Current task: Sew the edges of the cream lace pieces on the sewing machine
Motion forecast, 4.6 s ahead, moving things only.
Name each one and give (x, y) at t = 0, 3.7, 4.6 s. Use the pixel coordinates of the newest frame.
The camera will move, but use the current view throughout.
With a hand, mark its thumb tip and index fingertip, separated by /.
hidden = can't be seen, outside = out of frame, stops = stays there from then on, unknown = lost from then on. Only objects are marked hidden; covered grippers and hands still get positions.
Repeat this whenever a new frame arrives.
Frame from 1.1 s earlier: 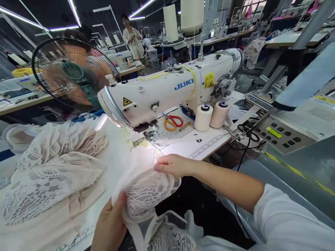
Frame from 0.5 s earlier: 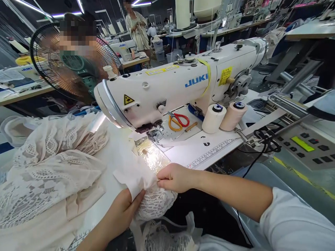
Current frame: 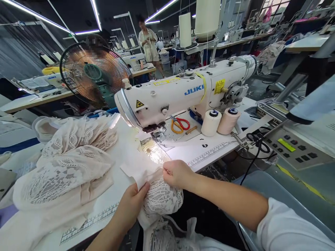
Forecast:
cream lace bra piece: (159, 195) (153, 166) (154, 161)
right hand: (165, 173)/(169, 177) (151, 180)/(145, 176) (143, 172)/(143, 166)

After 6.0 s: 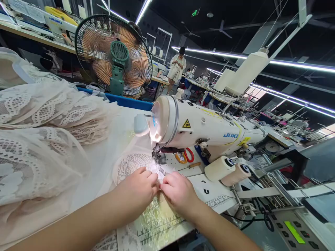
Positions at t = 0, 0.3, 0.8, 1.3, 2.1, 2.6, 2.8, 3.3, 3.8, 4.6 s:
cream lace bra piece: (133, 188) (131, 191) (130, 193) (126, 192) (126, 196) (133, 192) (133, 189) (134, 193) (137, 193) (140, 184)
left hand: (151, 197)/(150, 197) (151, 196)/(152, 190) (141, 178)/(151, 176) (139, 164)/(148, 163) (149, 181)/(140, 185) (142, 172)/(145, 165) (140, 157)/(131, 167) (138, 177)/(148, 174) (151, 181)/(153, 168) (150, 171)/(148, 163)
right hand: (164, 186)/(166, 195) (162, 181)/(163, 187) (161, 175)/(159, 177) (162, 176)/(157, 174) (162, 211)/(161, 185) (150, 202)/(150, 211) (148, 208)/(145, 210) (149, 211)/(149, 191) (154, 209)/(154, 200) (153, 195)/(153, 183)

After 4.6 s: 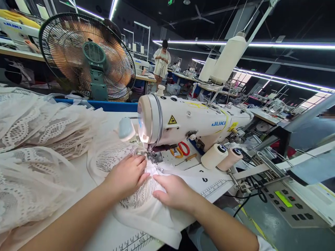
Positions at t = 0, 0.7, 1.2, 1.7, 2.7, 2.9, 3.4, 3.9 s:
cream lace bra piece: (139, 187) (141, 178) (139, 172) (140, 169) (140, 165) (140, 163) (136, 156) (131, 149)
left hand: (147, 172)/(145, 165) (133, 190)/(135, 162) (128, 172)/(129, 147) (129, 159)/(127, 142) (149, 199)/(153, 195) (154, 203)/(156, 191) (146, 185)/(151, 181) (139, 178)/(147, 169)
right hand: (153, 195)/(153, 183) (157, 190)/(154, 176) (152, 182)/(152, 165) (157, 185)/(155, 176) (166, 201)/(164, 196) (163, 197)/(164, 193) (157, 187)/(156, 178) (152, 183)/(153, 169)

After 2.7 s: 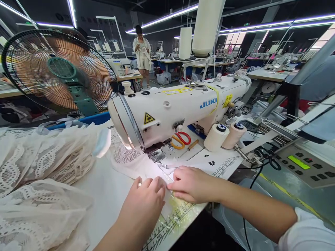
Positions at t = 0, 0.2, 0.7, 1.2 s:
cream lace bra piece: (141, 169) (140, 167) (135, 161) (129, 156)
left hand: (158, 198)/(162, 193) (163, 201)/(163, 189) (152, 187)/(157, 181) (144, 181)/(152, 170)
right hand: (175, 196)/(172, 192) (171, 193)/(172, 188) (163, 185)/(161, 177) (158, 182)/(157, 168)

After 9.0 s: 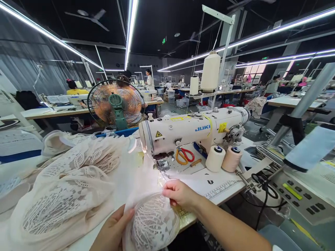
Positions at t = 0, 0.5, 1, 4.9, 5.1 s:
cream lace bra piece: (151, 216) (157, 211) (158, 218) (158, 208) (156, 208)
left hand: (138, 207)/(140, 204) (149, 195)/(138, 212) (155, 199)/(141, 212) (163, 186)/(161, 190) (164, 187)/(164, 188)
right hand: (160, 194)/(164, 197) (162, 200)/(167, 203) (162, 195)/(169, 201) (169, 239)/(155, 222) (164, 233)/(154, 217)

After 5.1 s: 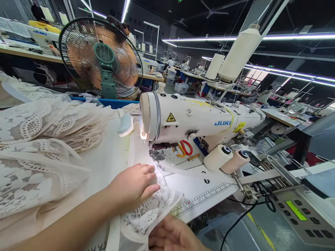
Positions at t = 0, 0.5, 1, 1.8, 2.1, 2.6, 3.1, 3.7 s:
cream lace bra piece: (146, 211) (140, 198) (137, 194) (134, 197) (131, 196) stops
left hand: (157, 183)/(154, 181) (152, 178)/(153, 169) (150, 174)/(151, 166) (144, 180)/(146, 161) (139, 176)/(148, 165) (149, 184)/(153, 185) (144, 173)/(152, 174) (145, 164)/(149, 161)
right hand: outside/(142, 226) (150, 232)/(142, 209) (146, 223)/(136, 202) (170, 176)/(163, 170) (166, 179)/(164, 184) (159, 178)/(161, 183) (160, 179)/(156, 178) (161, 180)/(156, 179)

